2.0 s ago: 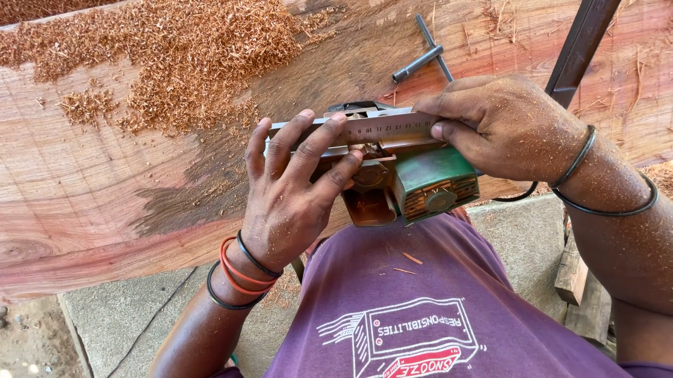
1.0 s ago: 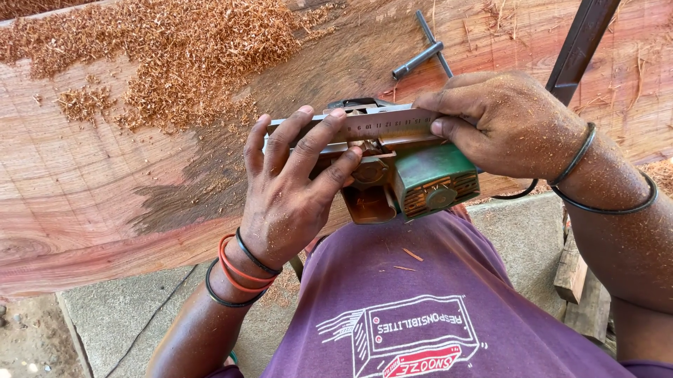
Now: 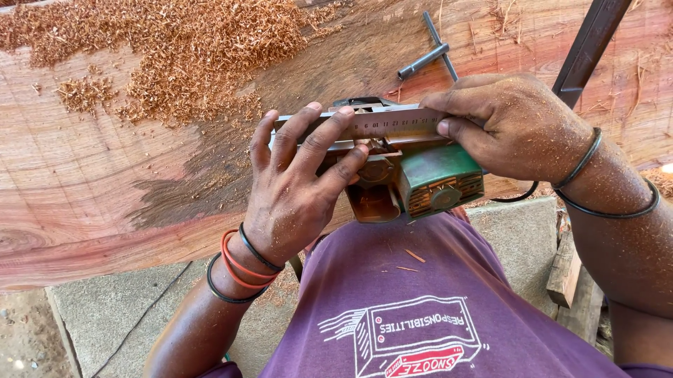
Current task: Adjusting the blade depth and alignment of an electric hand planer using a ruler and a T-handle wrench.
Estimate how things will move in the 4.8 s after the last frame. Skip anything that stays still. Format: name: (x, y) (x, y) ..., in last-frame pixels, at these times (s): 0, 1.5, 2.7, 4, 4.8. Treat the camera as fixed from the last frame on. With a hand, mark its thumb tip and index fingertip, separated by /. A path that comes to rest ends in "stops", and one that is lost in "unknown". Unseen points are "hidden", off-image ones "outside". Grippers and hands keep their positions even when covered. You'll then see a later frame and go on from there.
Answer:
steel ruler try square with black handle: (425, 122) (426, 121) (426, 123) (532, 30) (501, 26)
green electric hand planer: (395, 161) (398, 159) (399, 161) (412, 157) (400, 152)
left hand: (334, 177)/(363, 150) (334, 178)/(364, 152) (336, 177)/(364, 153) (357, 190)/(370, 142) (359, 196)/(391, 156)
right hand: (446, 128)/(428, 104) (447, 127)/(430, 103) (447, 128)/(426, 107) (522, 36)/(522, 20) (435, 58)/(456, 55)

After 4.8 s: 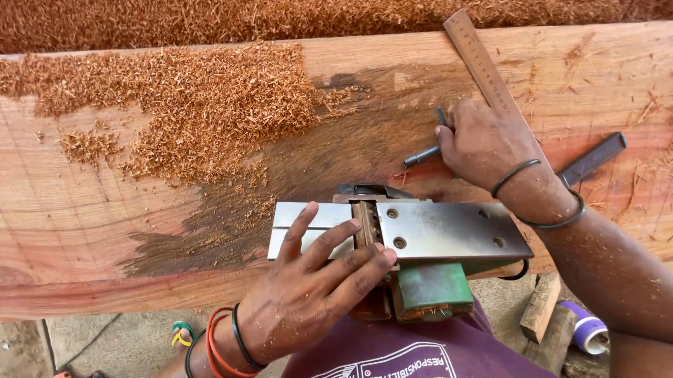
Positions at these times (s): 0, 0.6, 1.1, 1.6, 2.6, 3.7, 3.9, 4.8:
metal T-handle wrench: (429, 154) (371, 185) (364, 188) (360, 189) (350, 185) (356, 185) (355, 184) (379, 219)
left hand: (355, 286)/(391, 254) (356, 304)/(378, 272) (359, 299)/(377, 270) (360, 301)/(378, 269) (357, 305)/(377, 271) (359, 310)/(375, 271) (360, 310)/(377, 270) (348, 290)/(363, 253)
right hand: (439, 131)/(459, 129) (438, 204)/(394, 187) (437, 208)/(394, 197) (439, 207)/(393, 200) (413, 209)/(387, 190) (400, 204)/(391, 181) (403, 204)/(389, 183) (450, 248)/(411, 236)

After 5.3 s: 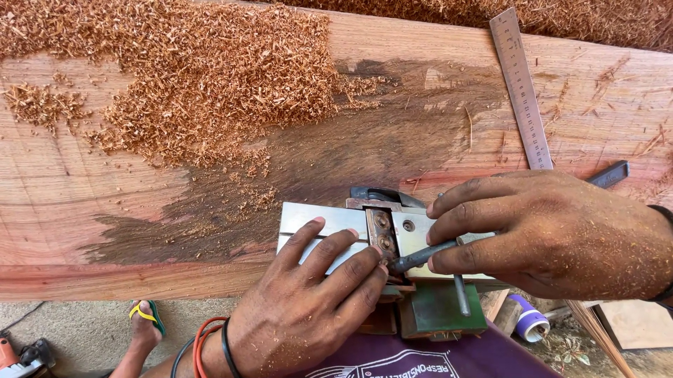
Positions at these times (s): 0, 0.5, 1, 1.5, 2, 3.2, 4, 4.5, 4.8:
metal T-handle wrench: (429, 253) (425, 253) (419, 252) (421, 250) (425, 252) (417, 210) (408, 209) stops
right hand: (483, 274)/(436, 263) (475, 272)/(433, 259) (462, 267)/(430, 240) (456, 262)/(427, 230) (448, 259)/(429, 230) (452, 209)/(420, 205) (437, 209)/(411, 195) (430, 207)/(406, 190) (432, 205)/(408, 190)

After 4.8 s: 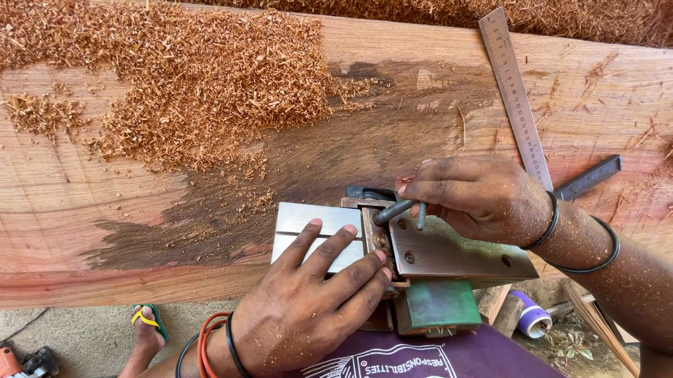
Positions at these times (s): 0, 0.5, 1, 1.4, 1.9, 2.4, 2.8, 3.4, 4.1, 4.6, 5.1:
steel ruler try square with black handle: (523, 122) (523, 122) (523, 122) (526, 122) (542, 126) (502, 182) (459, 180) (445, 185) stops
metal T-handle wrench: (402, 206) (472, 158) (496, 190) stops
green electric hand planer: (403, 258) (408, 266) (415, 274) (421, 268) (424, 272) (421, 266) stops
left hand: (364, 310)/(382, 276) (360, 313)/(389, 273) (364, 307)/(363, 271) (364, 293)/(374, 270) (370, 294)/(384, 271) (369, 287)/(379, 263) (373, 289)/(382, 264) stops
right hand: (430, 206)/(406, 191) (468, 128)/(470, 118) (522, 121)/(570, 102) (519, 123)/(548, 113) (527, 121)/(545, 116) (483, 186)/(476, 156) (447, 190)/(432, 160) (439, 195)/(421, 167) stops

